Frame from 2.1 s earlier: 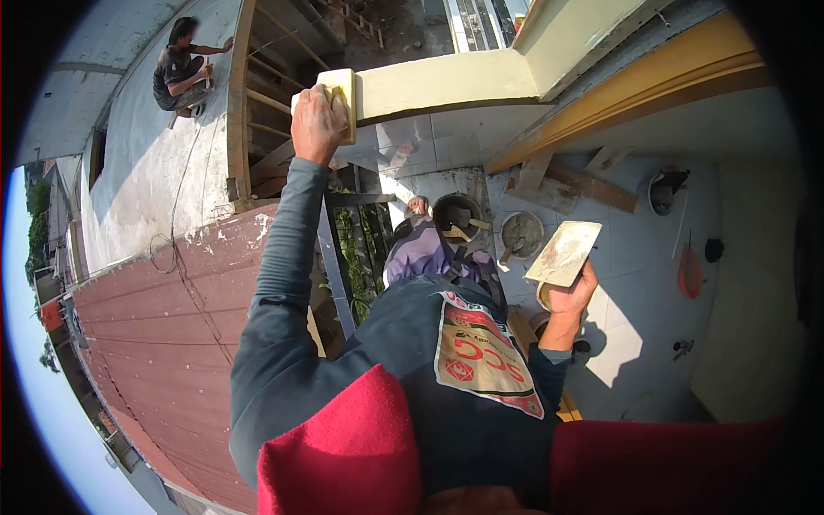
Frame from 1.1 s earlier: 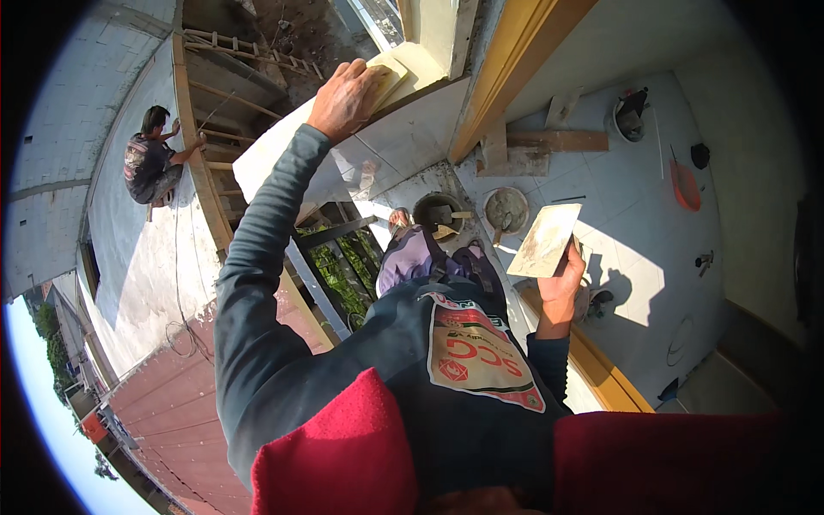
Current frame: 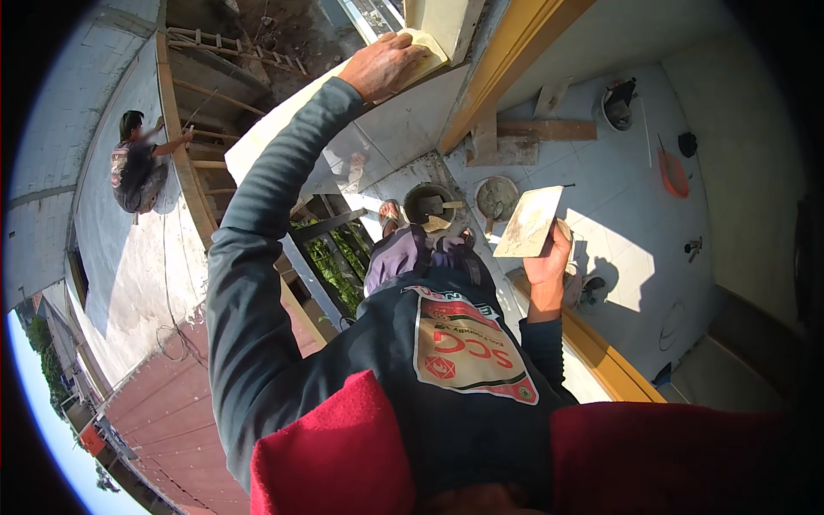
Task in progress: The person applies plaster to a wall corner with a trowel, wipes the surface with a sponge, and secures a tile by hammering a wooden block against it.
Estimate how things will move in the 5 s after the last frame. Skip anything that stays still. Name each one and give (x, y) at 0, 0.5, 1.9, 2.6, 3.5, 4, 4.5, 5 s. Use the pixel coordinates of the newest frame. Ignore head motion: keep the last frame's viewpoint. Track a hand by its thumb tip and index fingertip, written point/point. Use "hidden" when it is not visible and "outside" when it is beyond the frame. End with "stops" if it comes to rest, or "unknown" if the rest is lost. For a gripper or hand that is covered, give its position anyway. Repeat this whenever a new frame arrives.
yellow plastering float: (417, 58) (417, 62) (399, 60) outside outside (407, 53) (407, 52) (307, 50)
worn, plaster-stained cream float: (529, 221) (523, 222) (533, 214) (543, 205) (542, 203) (533, 208) (541, 218) (540, 202)
left hand: (413, 62)/(423, 49) (412, 76)/(424, 61) (389, 53)/(388, 38) outside outside (392, 59)/(397, 46) (403, 58)/(411, 40) (285, 66)/(290, 41)
right hand: (557, 224)/(544, 206) (551, 224)/(537, 207) (559, 218)/(547, 198) (565, 209)/(553, 190) (566, 203)/(553, 184) (559, 210)/(546, 191) (567, 223)/(555, 202) (564, 200)/(548, 181)

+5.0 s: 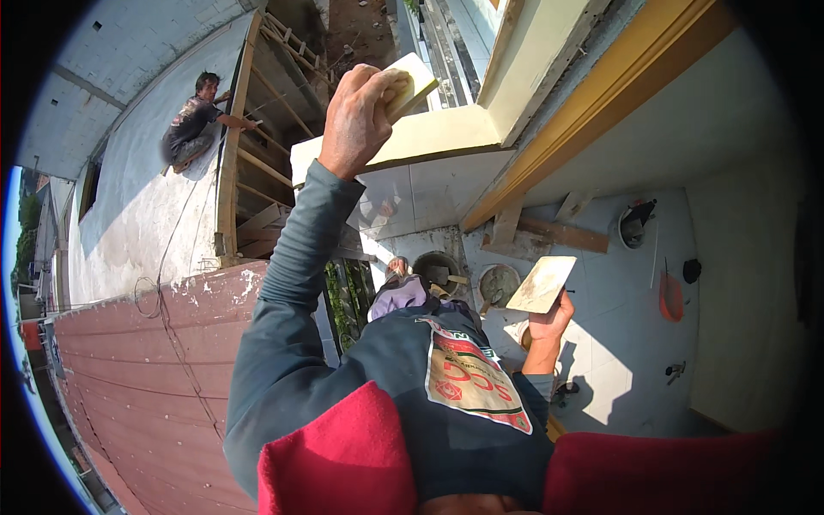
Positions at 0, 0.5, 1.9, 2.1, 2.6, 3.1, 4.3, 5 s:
yellow plastering float: (404, 88) (316, 163) (294, 154) (301, 166) (364, 148) (399, 208) (438, 131) (455, 127)
worn, plaster-stained cream float: (542, 285) (515, 261) (445, 190) (436, 193) (461, 203) (512, 251) (565, 275) (593, 287)
left hand: (382, 92)/(395, 74) (317, 164)/(313, 151) (292, 158)/(291, 140) (300, 175)/(302, 155) (356, 169)/(365, 146) (388, 215)/(390, 197) (420, 143)/(432, 117) (404, 305)/(409, 284)
right hand: (564, 286)/(553, 267) (544, 258)/(528, 244) (478, 200)/(489, 192) (472, 202)/(483, 195) (496, 222)/(504, 218) (530, 268)/(531, 268) (580, 276)/(577, 275) (574, 294)/(568, 277)

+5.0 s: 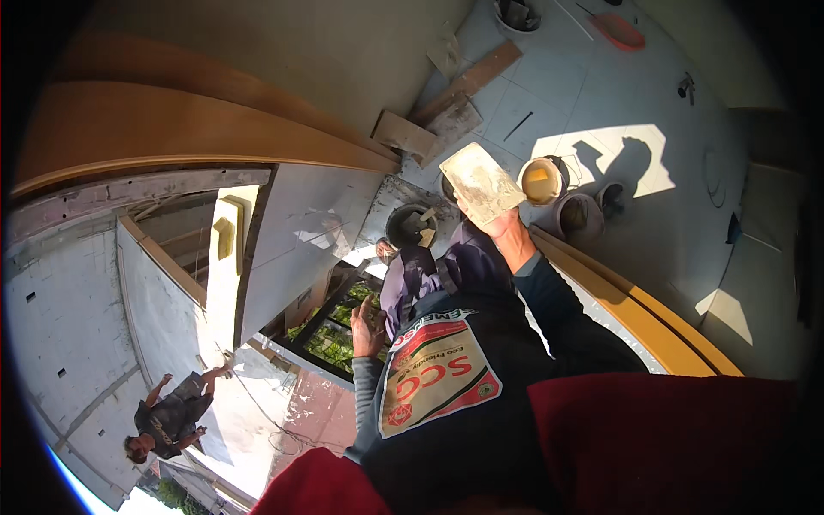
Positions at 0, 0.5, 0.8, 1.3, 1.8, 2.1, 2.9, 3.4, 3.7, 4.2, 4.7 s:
yellow plastering float: (227, 237) (227, 237) (227, 237) (227, 237) (227, 237) (227, 237) (227, 237) (227, 237) (227, 237) (227, 237) (236, 214)
worn, plaster-stained cream float: (482, 183) (506, 214) (526, 202) (537, 191) (505, 182) (477, 173) (444, 182) stops
left hand: (383, 314)/(371, 296) (391, 333)/(380, 326) (407, 335)/(391, 325) (416, 341)/(402, 330) (417, 338)/(402, 326) (420, 339)/(404, 328) (424, 345)/(408, 334) (421, 334)/(409, 326) (412, 319)/(405, 309) (289, 269)/(265, 256) (241, 220)/(225, 205)
right hand: (497, 170)/(472, 164) (510, 207)/(516, 208) (530, 204)/(537, 190) (539, 197)/(547, 183) (507, 186)/(514, 173) (474, 186)/(473, 173) (439, 186)/(445, 172) (466, 219)/(474, 204) (476, 212)/(482, 203) (464, 180)/(469, 170) (432, 206)/(437, 201)

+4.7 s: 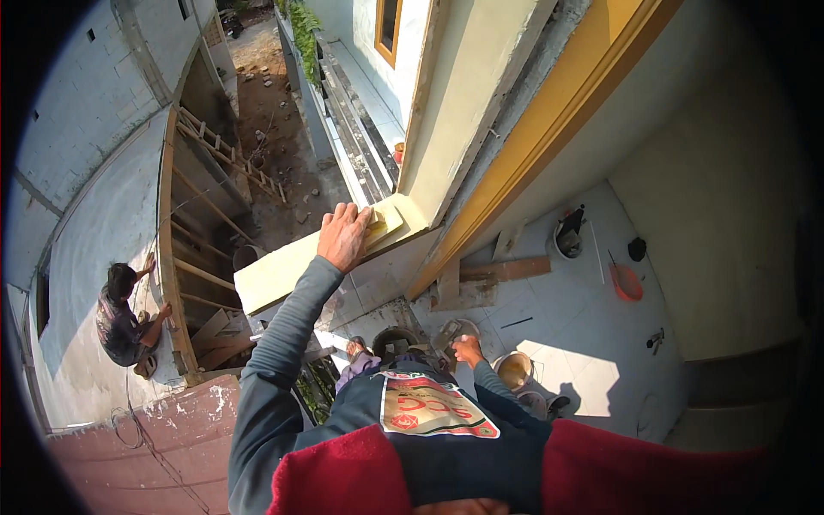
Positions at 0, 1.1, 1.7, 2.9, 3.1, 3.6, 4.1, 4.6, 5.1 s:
steel claw hammer: (511, 417) (511, 417) (511, 417) (523, 419) (522, 420) (535, 418) (535, 374) (530, 314) (474, 326)
left hand: (368, 233)/(370, 210) (387, 370)/(388, 356) (354, 407)/(343, 399) (352, 411)/(344, 403) (354, 408)/(344, 401) (359, 408)/(351, 401) (326, 409)/(319, 400) (391, 339)/(390, 320) (431, 325)/(428, 307)
right hand: (449, 340)/(452, 339) (502, 288)/(500, 304) (488, 406)/(488, 409) (519, 426)/(522, 428) (515, 423)/(521, 425) (530, 420)/(528, 428) (533, 392)/(525, 390) (515, 321)/(516, 319) (469, 353)/(473, 343)

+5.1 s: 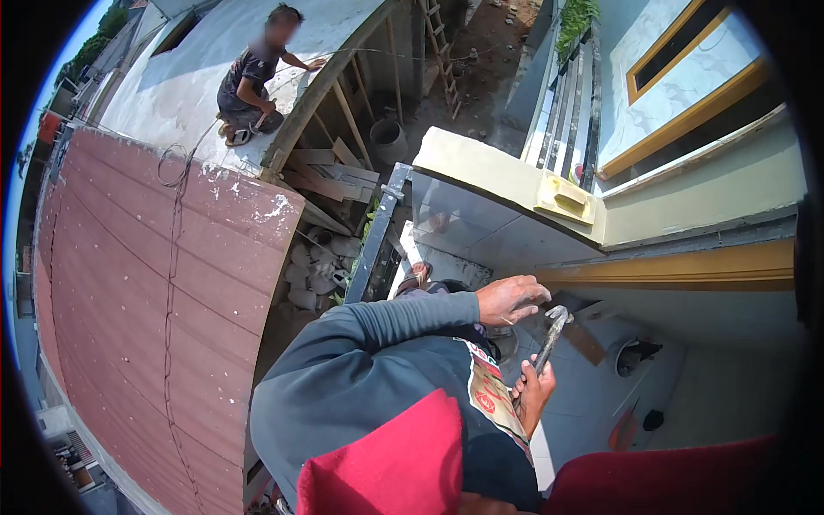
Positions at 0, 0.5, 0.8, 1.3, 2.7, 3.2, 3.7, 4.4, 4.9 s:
steel claw hammer: (547, 345) (561, 335) (619, 311) (689, 301) (715, 316) (716, 311) (710, 310) (703, 302) (702, 305)
left hand: (535, 312)/(547, 297) (527, 297)/(537, 282) (580, 231)/(592, 206) (707, 221)/(727, 141) (743, 254)/(771, 189) (747, 255)/(772, 192) (742, 254)/(770, 184) (732, 236)/(771, 180) (731, 235)/(767, 173)
right hand: (528, 360)/(535, 356) (545, 358)/(549, 352) (610, 348)/(607, 344) (691, 327)/(686, 350) (717, 339)/(711, 368) (717, 343)/(713, 370) (715, 342)/(708, 372) (702, 342)/(692, 377) (702, 341)/(690, 377)

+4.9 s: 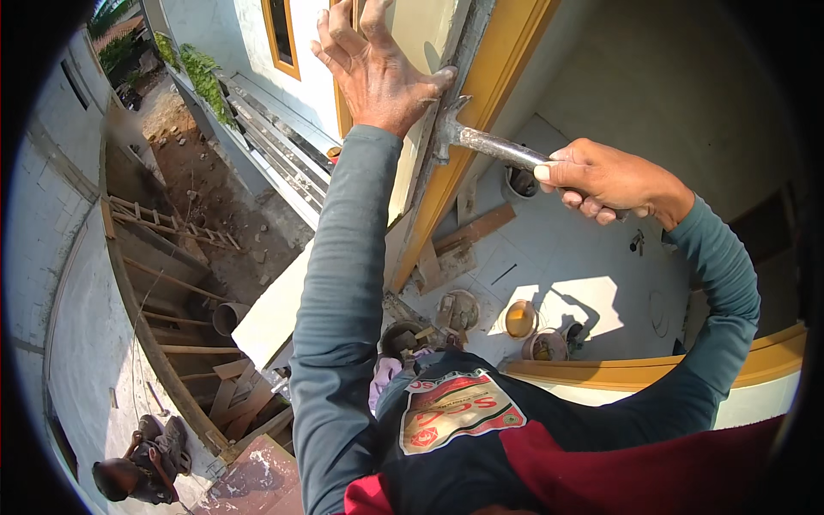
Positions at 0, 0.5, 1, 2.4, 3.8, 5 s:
steel claw hammer: (505, 151) (554, 210) (531, 255) (541, 271) (510, 314) (550, 350)
long metal straightedge bar: (438, 103) (438, 103) (428, 36) (453, 180) (394, 361) (409, 372)
small metal nail: hidden (506, 147) (512, 210) (526, 230) (489, 289) hidden
left hand: (453, 73)/outside (441, 66)/(408, 11) (414, 70)/(398, 49) (426, 180)/(370, 135) (406, 359)/(376, 352) (420, 369)/(412, 368)
right hand: (542, 170)/(570, 194) (588, 241)/(603, 259) (551, 281)/(557, 289) (550, 288)/(556, 296) (514, 320)/(523, 327) (546, 360)/(549, 364)

